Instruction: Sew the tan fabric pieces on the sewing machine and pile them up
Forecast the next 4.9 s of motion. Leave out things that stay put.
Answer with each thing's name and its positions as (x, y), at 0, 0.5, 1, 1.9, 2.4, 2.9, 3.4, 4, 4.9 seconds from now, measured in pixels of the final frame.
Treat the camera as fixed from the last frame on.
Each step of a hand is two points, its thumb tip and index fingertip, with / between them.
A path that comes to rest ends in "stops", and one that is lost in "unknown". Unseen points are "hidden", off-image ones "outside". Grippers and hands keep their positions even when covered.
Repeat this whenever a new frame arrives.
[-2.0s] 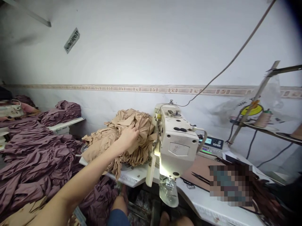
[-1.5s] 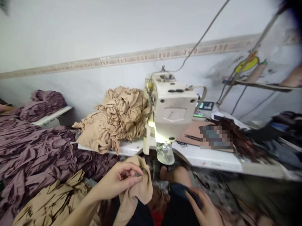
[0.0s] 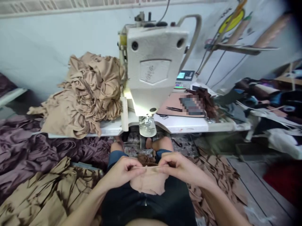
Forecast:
tan fabric piece: (149, 180) (148, 167) (149, 158) (148, 159) (148, 142) (147, 139) (132, 143) (146, 164) (146, 166)
left hand: (145, 170)/(143, 176) (140, 157)/(146, 157) (137, 149)/(143, 150) (138, 142)/(143, 144) (139, 126)/(136, 128) (141, 121)/(137, 123) (124, 135)/(123, 139) (129, 156)/(131, 160) (139, 152)/(145, 152)
right hand: (156, 168)/(161, 174) (157, 155)/(157, 160) (156, 143)/(156, 150) (159, 138)/(160, 147) (159, 124)/(160, 132) (159, 121)/(160, 130) (150, 149)/(148, 152) (138, 172)/(146, 179) (158, 152)/(159, 158)

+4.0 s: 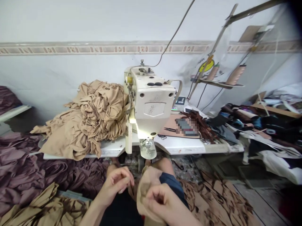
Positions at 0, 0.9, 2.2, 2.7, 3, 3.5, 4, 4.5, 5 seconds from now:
tan fabric piece: (149, 190) (149, 192) (154, 163) (163, 174) (161, 173) (189, 200) hidden hidden hidden
tan fabric piece: hidden hidden hidden hidden (101, 112) (134, 177) (134, 196) (154, 203) (148, 191)
left hand: (132, 180)/(133, 185) (142, 175)/(147, 175) (145, 142)/(141, 141) (112, 128)/(114, 119) (111, 121)/(112, 121) (133, 162)/(129, 164) (132, 177)/(137, 168) (150, 194)/(145, 205) (142, 180)/(145, 173)
right hand: (142, 200)/(149, 209) (161, 176)/(161, 183) (163, 145)/(163, 151) (178, 167)/(176, 174) (174, 174)/(178, 186) (185, 176)/(187, 180) (134, 194)/(139, 199) (156, 187)/(158, 187) (155, 177)/(158, 186)

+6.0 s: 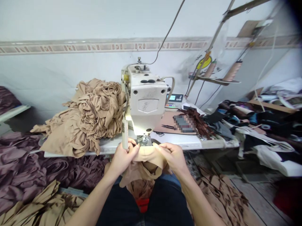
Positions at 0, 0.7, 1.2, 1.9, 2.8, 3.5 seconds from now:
tan fabric piece: (145, 164) (147, 156) (133, 158) (147, 209) (151, 199) (148, 173)
left hand: (139, 146)/(135, 147) (138, 140)/(135, 140) (125, 153)/(124, 156) (138, 190)/(136, 193) (144, 186)/(142, 192) (138, 157)/(141, 161)
right hand: (156, 145)/(157, 153) (157, 143)/(158, 150) (144, 168)/(139, 170) (145, 192)/(150, 192) (150, 184)/(154, 189) (155, 154)/(156, 160)

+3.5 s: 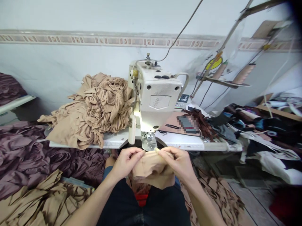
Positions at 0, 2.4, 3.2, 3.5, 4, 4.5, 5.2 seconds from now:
tan fabric piece: hidden (101, 85) (122, 192) (131, 190) (143, 187) (147, 185) (149, 177)
left hand: (142, 153)/(145, 157) (100, 84)/(103, 84) (130, 162)/(133, 163) (132, 162)/(133, 161) (143, 177)/(138, 182) (143, 171)/(147, 170) (142, 158)/(146, 163)
right hand: (159, 151)/(160, 157) (170, 181)/(172, 189) (124, 193)/(124, 182) (133, 181)/(135, 183) (147, 183)/(148, 182) (156, 172)/(157, 180) (159, 157)/(159, 164)

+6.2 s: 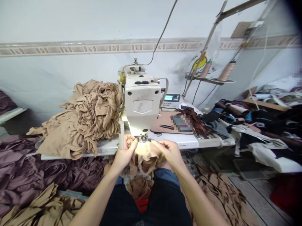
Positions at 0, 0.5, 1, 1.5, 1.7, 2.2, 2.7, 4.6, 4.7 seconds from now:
tan fabric piece: (147, 156) (130, 162) (143, 182) (145, 198) (143, 189) (147, 176) (149, 165) hidden hidden
tan fabric piece: hidden hidden hidden hidden hidden hidden hidden (113, 138) (129, 189)
left hand: (138, 140)/(134, 141) (120, 149)/(119, 150) (134, 175)/(131, 179) (141, 189)/(139, 194) (136, 181)/(140, 174) (134, 164)/(139, 169) (138, 146)/(133, 148) (110, 141)/(111, 142) (127, 174)/(126, 180)
right hand: (154, 142)/(157, 151) (149, 166)/(148, 172) (142, 178)/(153, 186) (146, 187)/(150, 195) (148, 174)/(152, 185) (153, 161)/(154, 168) (155, 145)/(156, 153) unknown

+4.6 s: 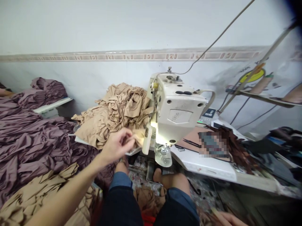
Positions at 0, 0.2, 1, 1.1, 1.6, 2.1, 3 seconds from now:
tan fabric piece: (137, 138) (143, 194) (157, 207) (154, 209) (153, 203) (156, 191) (164, 173)
left hand: (134, 140)/(134, 141) (142, 178)/(140, 184) (150, 196)/(151, 198) (153, 202)/(150, 206) (154, 195)/(154, 187) (151, 177)/(154, 184) (159, 149)/(154, 147)

